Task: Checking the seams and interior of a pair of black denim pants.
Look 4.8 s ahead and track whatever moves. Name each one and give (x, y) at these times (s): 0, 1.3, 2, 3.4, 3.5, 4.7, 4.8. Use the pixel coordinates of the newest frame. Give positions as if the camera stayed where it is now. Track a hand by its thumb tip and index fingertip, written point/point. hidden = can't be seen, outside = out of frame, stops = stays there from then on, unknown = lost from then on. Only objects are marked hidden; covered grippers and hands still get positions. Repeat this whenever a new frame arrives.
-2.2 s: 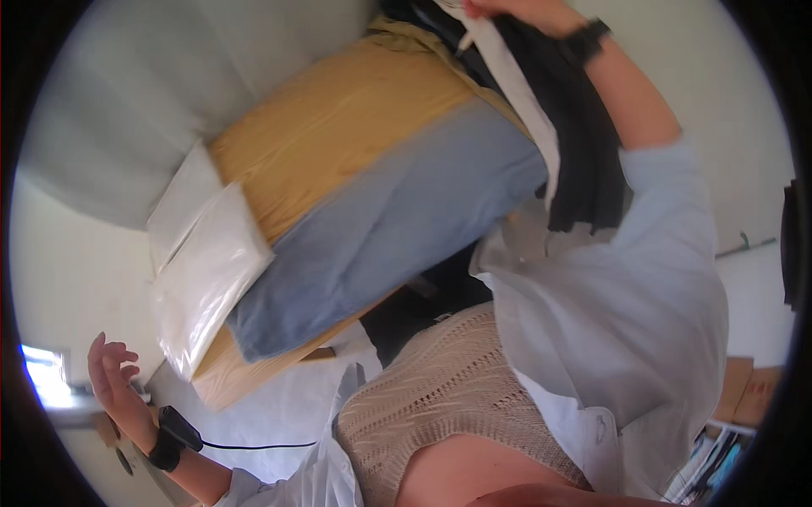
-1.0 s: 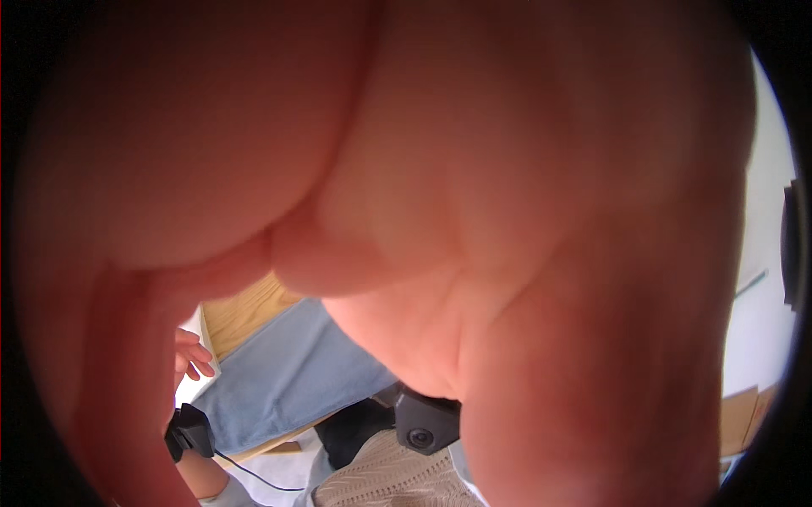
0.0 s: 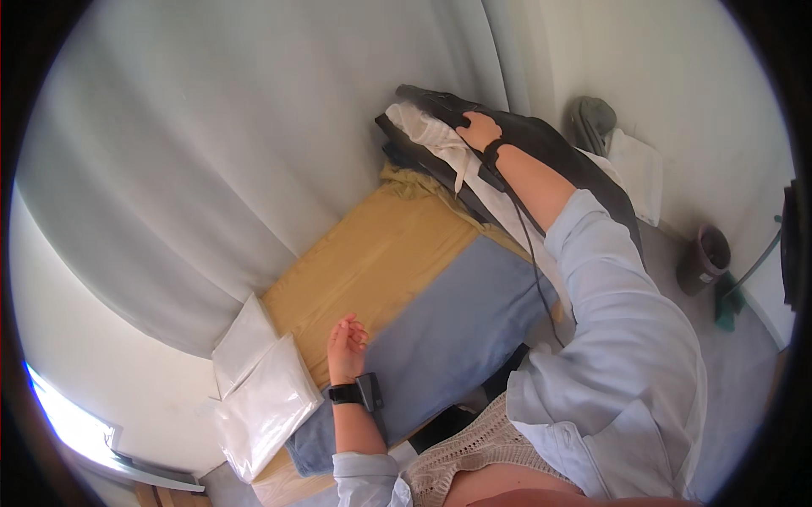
black denim pants with leopard-print waistband: (539, 142) (401, 283) (431, 315) (424, 329) stops
large stack of clear plastic bags: (269, 408) (269, 408) (267, 408) (322, 279) (323, 277) (333, 275) (333, 275)
left hand: (342, 321)/(352, 315) (371, 369)/(359, 358) (266, 433)/(279, 428) (326, 302)/(331, 299) (322, 303)/(327, 298) (315, 316)/(328, 317) (314, 324)/(326, 324)
right hand: (463, 121)/(467, 115) (380, 182)/(373, 180) (400, 248)/(396, 256) (391, 264)/(388, 270) stops

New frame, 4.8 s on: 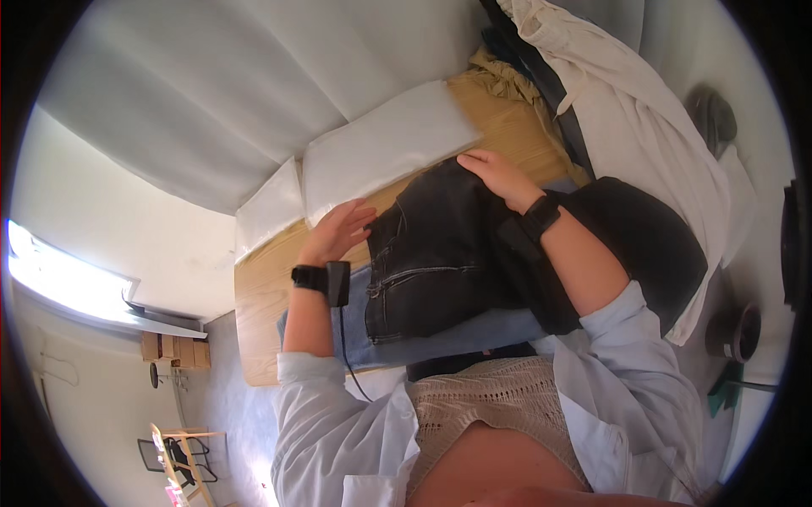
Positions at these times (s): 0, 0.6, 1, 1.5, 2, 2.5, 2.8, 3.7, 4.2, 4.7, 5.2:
black denim pants with leopard-print waistband: (469, 248) (435, 244) (429, 291) (428, 286) (413, 260) (410, 265) (411, 268) (398, 285) (422, 272) (381, 268) (388, 264)
left hand: (350, 201)/(365, 202) (307, 260)/(306, 237) (232, 305)/(230, 293) (258, 307)/(265, 299) (252, 299)/(258, 290) (297, 343)/(279, 329) (298, 341)/(278, 328) (282, 334)/(274, 324) (310, 337)/(300, 324) (304, 321)/(303, 317) (310, 313)/(312, 309)
right hand: (460, 158)/(453, 165) (486, 190)/(473, 156) (654, 303)/(655, 287) (584, 337)/(592, 335) (690, 201)/(673, 179) (618, 320)/(635, 308) (596, 326)/(617, 315) (699, 163)/(696, 142) (464, 294)/(452, 277) (333, 332)/(328, 323) (317, 320)/(323, 315)

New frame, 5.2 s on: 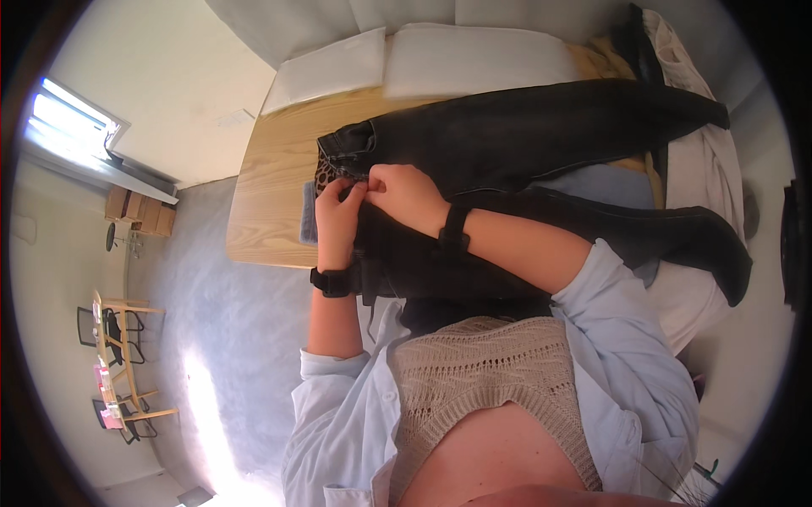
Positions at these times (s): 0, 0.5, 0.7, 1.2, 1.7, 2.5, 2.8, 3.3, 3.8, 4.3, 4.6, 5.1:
black denim pants with leopard-print waistband: (476, 165) (488, 167) (499, 161) (488, 215) (454, 161) (570, 178) (575, 191) (559, 186) (547, 174) (545, 178) (539, 182) (542, 188)
left hand: (360, 184)/(360, 183) (354, 178)/(357, 178) (354, 175)/(356, 174) (392, 170)/(391, 167) (530, 242)/(546, 197) (592, 56)/(552, 28) (584, 108)/(562, 90) (506, 118)/(512, 98) (456, 80)/(468, 78) (455, 82)/(475, 86) (456, 78)/(473, 75) (458, 96)/(459, 91)
right hand: (369, 195)/(377, 192) (379, 192)/(386, 193) (410, 192)/(419, 195) (413, 167)/(413, 128) (506, 74)/(487, 77) (599, 104)/(581, 100) (572, 123)/(557, 114) (540, 128)/(523, 127) (589, 95)/(574, 89) (583, 100)/(570, 100) (588, 103)/(582, 98) (567, 111)/(567, 102)

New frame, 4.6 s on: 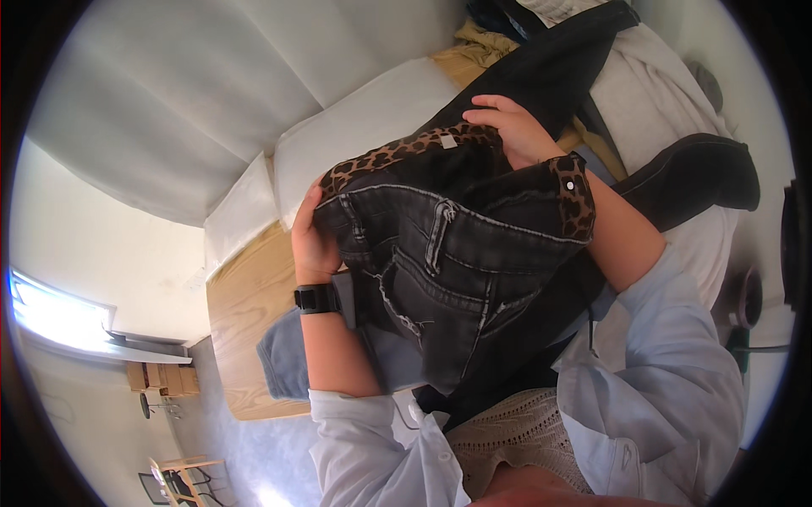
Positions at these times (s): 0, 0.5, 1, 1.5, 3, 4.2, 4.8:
black denim pants with leopard-print waistband: (463, 241) (471, 245) (477, 251) (479, 250) (490, 252) (485, 255) (489, 273)
left hand: (315, 189)/(334, 170) (327, 206)/(333, 194) (292, 190)/(311, 166) (367, 201)/(377, 217) (398, 210)/(402, 204) (330, 188)/(341, 204) (357, 204)/(372, 186)
right hand: (471, 115)/(466, 111) (452, 142)/(453, 127) (448, 155)/(440, 143) (458, 154)/(433, 136) (449, 188)/(465, 175) (454, 240)/(409, 218) (450, 262)/(395, 242)

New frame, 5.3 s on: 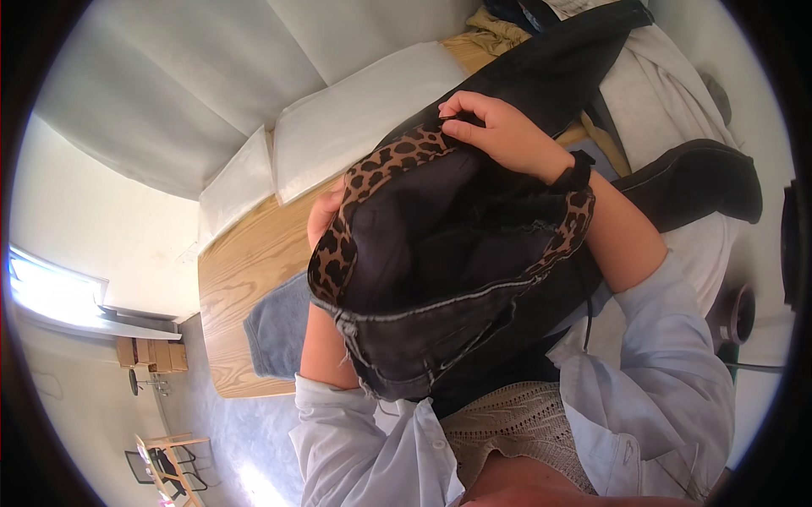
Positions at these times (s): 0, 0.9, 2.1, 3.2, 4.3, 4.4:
black denim pants with leopard-print waistband: (476, 234) (444, 211) (429, 186) (446, 214) (455, 219) (455, 219)
left hand: (333, 194)/(366, 165) (285, 168)/(290, 159) (290, 161)/(311, 144) (309, 166)/(328, 151) (282, 182)/(304, 159) (281, 183)/(303, 160)
right hand: (446, 131)/(446, 122) (542, 174)/(487, 148) (433, 291)/(404, 275) (477, 109)/(486, 167) (445, 135)/(433, 157) (444, 138)/(433, 160)

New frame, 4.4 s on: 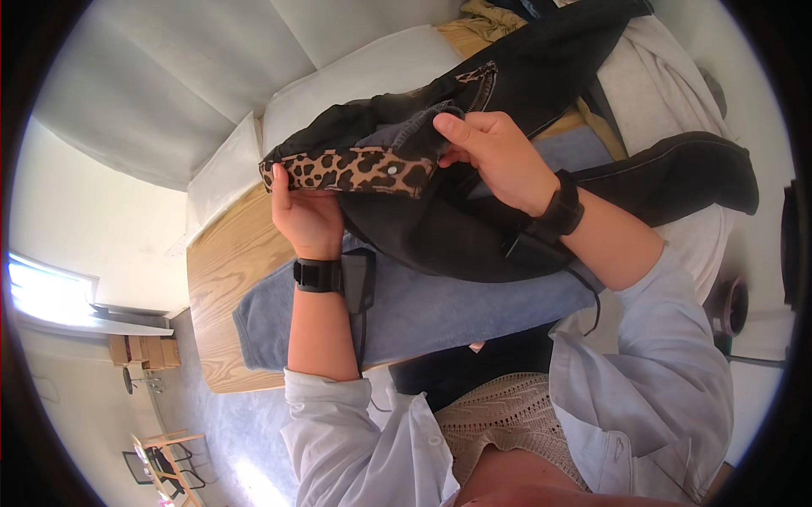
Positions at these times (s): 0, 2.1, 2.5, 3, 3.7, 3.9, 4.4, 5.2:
black denim pants with leopard-print waistband: (450, 203) (411, 300) (371, 301) (371, 306) (387, 312) (388, 310) (384, 309) (388, 301)
left hand: (269, 167)/(292, 143) (282, 340)/(274, 286) (255, 350)/(252, 294) (269, 361)/(239, 320) (362, 356)/(333, 338) (366, 355)/(339, 337) (351, 337)/(342, 328) (362, 317)/(350, 314)
right hand: (440, 119)/(429, 141) (372, 282)/(326, 235) (386, 315)/(353, 301) (371, 305)/(353, 298) (398, 332)/(363, 322) (405, 328)/(376, 317) (414, 332)/(393, 323) (404, 334)/(393, 323)

